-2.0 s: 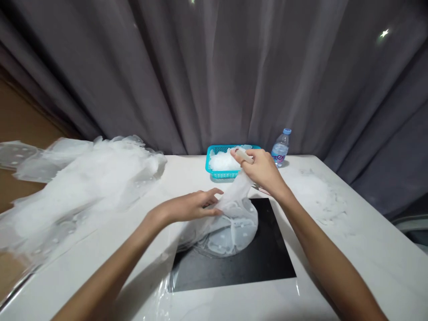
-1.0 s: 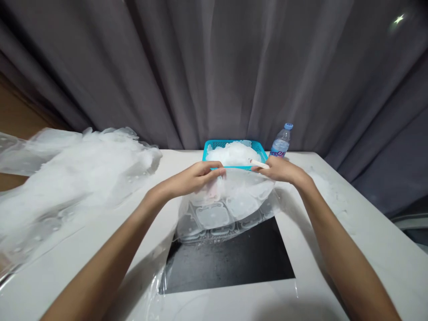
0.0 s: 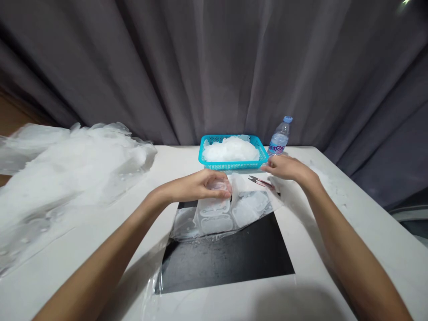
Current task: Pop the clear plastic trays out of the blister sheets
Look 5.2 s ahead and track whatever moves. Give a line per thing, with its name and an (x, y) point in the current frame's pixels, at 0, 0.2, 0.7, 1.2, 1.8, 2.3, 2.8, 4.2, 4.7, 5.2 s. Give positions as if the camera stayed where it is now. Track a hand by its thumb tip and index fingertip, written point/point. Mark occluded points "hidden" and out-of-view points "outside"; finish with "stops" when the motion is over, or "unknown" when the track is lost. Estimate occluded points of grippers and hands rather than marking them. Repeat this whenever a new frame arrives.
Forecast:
clear plastic blister sheet: (224, 210) (223, 208) (224, 209) (224, 209) (225, 207) (224, 207) (225, 206) (223, 230) (224, 236) (225, 235)
left hand: (232, 195)/(233, 198) (231, 193)/(230, 199) (231, 182)/(226, 187) (229, 181)/(218, 186) (232, 178)/(217, 188) (232, 187)/(226, 180) (215, 198)/(215, 173) (193, 266)/(190, 264) (207, 205)/(190, 201) (203, 199)/(198, 195)
right hand: (259, 171)/(264, 174) (232, 194)/(224, 177) (227, 182)/(236, 187) (235, 177)/(235, 181) (237, 168)/(243, 175) (228, 171)/(233, 178) (239, 191)/(240, 177) (271, 245)/(261, 254) (265, 178)/(262, 176) (272, 177)/(270, 178)

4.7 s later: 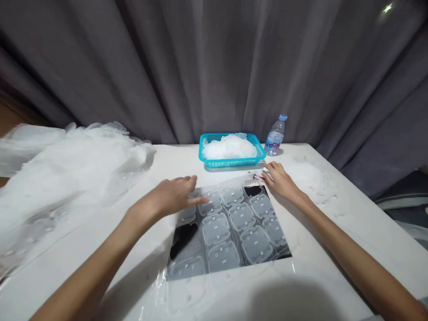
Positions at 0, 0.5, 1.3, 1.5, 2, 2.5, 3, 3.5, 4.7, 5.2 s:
red-handled thread snips: (259, 178) (264, 172) (239, 218) (240, 223) (250, 256) (242, 253) (241, 252) (239, 251) (233, 240) (239, 254)
left hand: (211, 199)/(194, 196) (206, 194)/(200, 191) (243, 282)/(232, 258) (232, 259)/(227, 261) (231, 258)/(228, 267) (231, 260)/(229, 266) (233, 262)/(230, 265) (238, 268)/(232, 264) (231, 265)/(228, 274) (219, 252)/(217, 270)
right hand: (263, 173)/(260, 171) (270, 172)/(267, 173) (241, 216)/(244, 232) (243, 222)/(245, 238) (256, 253)/(250, 271) (244, 254)/(243, 269) (242, 236)/(248, 265) (240, 240)/(244, 260) (234, 232)/(231, 241) (246, 247)/(237, 262)

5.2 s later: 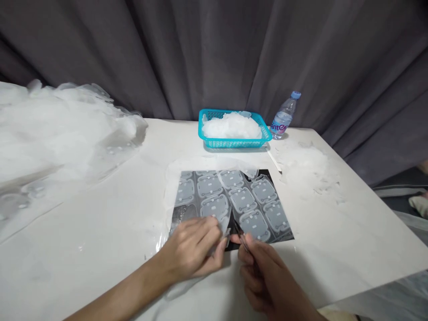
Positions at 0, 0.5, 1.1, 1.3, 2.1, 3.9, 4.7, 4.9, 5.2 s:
clear plastic blister sheet: (229, 206) (229, 205) (228, 207) (228, 207) (225, 208) (222, 214) stops
red-handled thread snips: (242, 237) (240, 221) (234, 212) (233, 212) (229, 205) (225, 202) (221, 194) (221, 192) (219, 191)
left hand: (220, 235)/(218, 252) (218, 245)/(220, 260) (219, 245)/(220, 261) (220, 246)/(220, 261) (228, 260)/(226, 270) (201, 176)/(196, 179) (205, 183)/(198, 178) (203, 182)/(197, 180) (201, 181)/(195, 176)
right hand: (251, 231)/(236, 244) (241, 209)/(232, 221) (236, 206)/(228, 214) (234, 206)/(231, 219) (230, 199)/(235, 221) (224, 197)/(223, 206) (217, 186)/(225, 201) (215, 186)/(220, 199) (220, 188)/(217, 197)

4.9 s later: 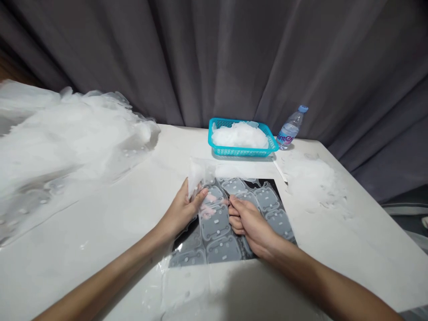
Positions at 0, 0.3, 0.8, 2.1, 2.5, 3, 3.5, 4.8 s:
red-handled thread snips: (229, 199) (226, 197) (233, 204) (218, 194) (217, 193) (219, 195) (215, 191) (211, 182)
left hand: (213, 188)/(206, 185) (211, 186)/(204, 181) (206, 185)/(203, 175) (201, 187)/(198, 189) (200, 188)/(195, 194) (207, 184)/(200, 188) (205, 182)/(195, 186) (201, 182)/(189, 178)
right hand: (224, 192)/(228, 206) (227, 194)/(225, 203) (231, 200)/(231, 216) (216, 181)/(220, 200) (215, 183)/(219, 199) (217, 189)/(215, 203) (215, 187)/(213, 201) (208, 175)/(215, 191)

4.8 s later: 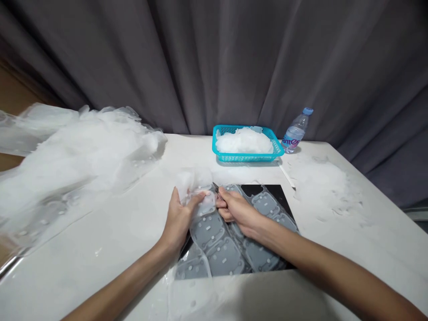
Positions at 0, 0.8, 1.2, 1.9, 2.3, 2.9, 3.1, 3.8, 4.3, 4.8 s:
red-handled thread snips: (217, 190) (217, 185) (215, 185) (210, 179) (211, 178) (215, 182) (213, 178) (203, 179) stops
left hand: (207, 190)/(196, 185) (203, 186)/(203, 186) (199, 179)/(199, 183) (203, 181)/(200, 183) (206, 183)/(201, 183) (204, 185)/(197, 184) (204, 185)/(197, 185) (198, 185)/(192, 185) stops
right hand: (213, 183)/(221, 199) (210, 180)/(215, 194) (209, 179)/(219, 195) (206, 174)/(213, 191) (207, 174)/(210, 189) (215, 182)/(213, 195) (210, 175)/(213, 189) (207, 177)/(208, 191) (202, 172)/(205, 188) (199, 169)/(204, 188)

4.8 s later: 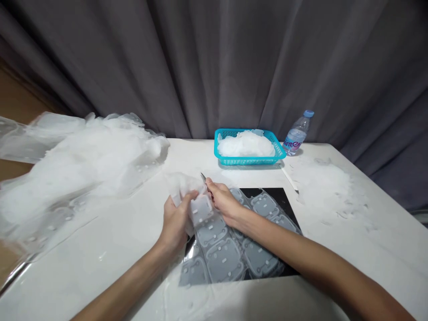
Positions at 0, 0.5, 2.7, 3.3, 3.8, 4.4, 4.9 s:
clear plastic blister sheet: (229, 232) (230, 232) (255, 227) (253, 229) (256, 234) (244, 231) (243, 225)
red-handled thread snips: (206, 183) (205, 181) (266, 173) (283, 174) stops
white pen-style craft knife: (290, 180) (290, 180) (290, 180) (290, 180) (290, 180) (290, 180) (294, 171)
small clear plastic tray: hidden hidden (264, 208) (264, 208) (265, 219) (316, 201) hidden
right hand: (202, 173)/(207, 192) (202, 172)/(206, 191) (267, 177)/(266, 173) (257, 197)/(262, 188) (276, 246)/(277, 233) (289, 177)/(289, 175) (288, 175)/(294, 179)

